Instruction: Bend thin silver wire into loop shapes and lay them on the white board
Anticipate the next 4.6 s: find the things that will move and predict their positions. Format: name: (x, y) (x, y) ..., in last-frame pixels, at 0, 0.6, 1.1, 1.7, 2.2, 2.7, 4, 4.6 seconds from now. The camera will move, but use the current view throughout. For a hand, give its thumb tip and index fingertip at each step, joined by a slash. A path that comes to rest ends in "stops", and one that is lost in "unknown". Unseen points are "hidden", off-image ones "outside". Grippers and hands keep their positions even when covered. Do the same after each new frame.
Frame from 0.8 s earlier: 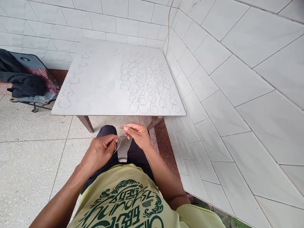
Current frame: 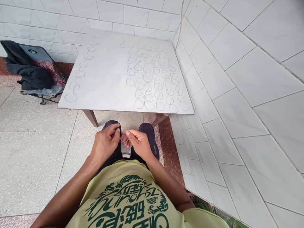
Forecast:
thin silver wire: (120, 132) (124, 133) (122, 129) (127, 131) (128, 134) (128, 136) (130, 143) (126, 135)
left hand: (119, 130)/(120, 126) (123, 133)/(125, 130) (120, 130)/(124, 130) (125, 137)/(129, 135) (127, 141)/(131, 140) (127, 137)/(129, 140) (129, 141)/(129, 146) (124, 135)/(126, 138)
right hand: (127, 132)/(122, 136) (124, 133)/(128, 143) (128, 131)/(124, 132) (129, 133)/(123, 133) (130, 137)/(124, 139) (130, 136)/(124, 139) (132, 130)/(130, 134) (131, 134)/(129, 138)

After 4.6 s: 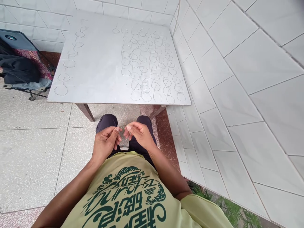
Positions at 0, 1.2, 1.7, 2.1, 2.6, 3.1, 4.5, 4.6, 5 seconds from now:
left hand: (120, 128)/(123, 131) (124, 135)/(123, 126) (122, 132)/(123, 137) (123, 128)/(123, 139) (124, 131)/(124, 136) (122, 130)/(123, 135) (122, 129)/(124, 130) (121, 128)/(123, 129) (124, 129)/(124, 131)

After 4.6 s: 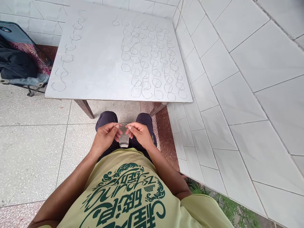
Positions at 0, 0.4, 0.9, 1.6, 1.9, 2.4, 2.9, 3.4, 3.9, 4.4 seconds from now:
left hand: (121, 125)/(123, 126) (123, 126)/(123, 128) (122, 129)/(124, 129) (126, 131)/(123, 134) (128, 130)/(125, 135) (124, 124)/(124, 131) (122, 124)/(122, 122) (121, 128)/(122, 130) (121, 124)/(120, 127) (120, 125)/(120, 124)
right hand: (128, 127)/(125, 128) (127, 129)/(124, 125) (131, 126)/(129, 123) (131, 130)/(127, 126) (133, 127)/(130, 124) (130, 128)/(125, 125) (130, 128)/(125, 125) (128, 129)/(122, 126) (127, 127)/(126, 131) (128, 125)/(127, 130)

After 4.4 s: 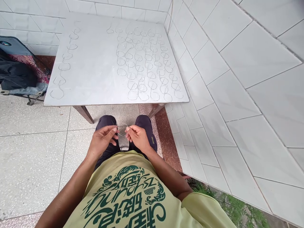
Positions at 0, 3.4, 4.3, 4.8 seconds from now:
thin silver wire: (122, 130) (109, 39) stops
thin silver wire: (72, 46) (86, 55) (105, 95) (102, 95)
left hand: (118, 129)/(119, 128) (96, 64)/(94, 61) (104, 113)/(109, 104) (103, 110)/(108, 107)

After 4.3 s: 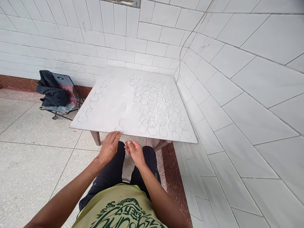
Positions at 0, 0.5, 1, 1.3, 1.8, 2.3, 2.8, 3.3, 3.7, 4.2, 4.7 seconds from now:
thin silver wire: (122, 126) (120, 126) (121, 147) (122, 149) (126, 155) (122, 164) (116, 163) (115, 165) (115, 165) (116, 164) (116, 160)
left hand: (117, 141)/(123, 133) (116, 138)/(121, 135) (117, 146)/(116, 144) (120, 152)/(119, 149) (123, 160)/(127, 160) (120, 167)/(123, 171) (112, 162)/(114, 163) (112, 165)/(114, 164) (114, 162)/(114, 165) (115, 159)/(114, 167) (114, 155)/(115, 159)
right hand: (128, 142)/(125, 145) (122, 139)/(119, 144) (126, 141)/(124, 142) (130, 147)/(127, 150) (127, 154)/(126, 151) (128, 163)/(122, 160) (126, 166)/(124, 170) (120, 167)/(124, 170) (121, 168)/(119, 165) (120, 165)/(122, 165) unknown

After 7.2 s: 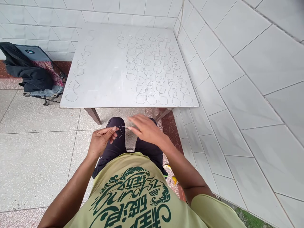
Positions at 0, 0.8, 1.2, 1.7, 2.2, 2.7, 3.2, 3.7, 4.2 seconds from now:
left hand: (117, 129)/(118, 131) (120, 132)/(121, 131) (121, 136)/(123, 131) (122, 136)/(125, 137) (123, 139)/(125, 142) (125, 137)/(125, 133) (121, 134)/(123, 135) stops
right hand: (131, 128)/(128, 122) (128, 132)/(130, 139) (128, 134)/(131, 140) (126, 134)/(130, 137) (127, 135)/(130, 138) (127, 135)/(130, 138) (126, 134)/(128, 136) (128, 135)/(121, 134) (128, 134)/(125, 134)

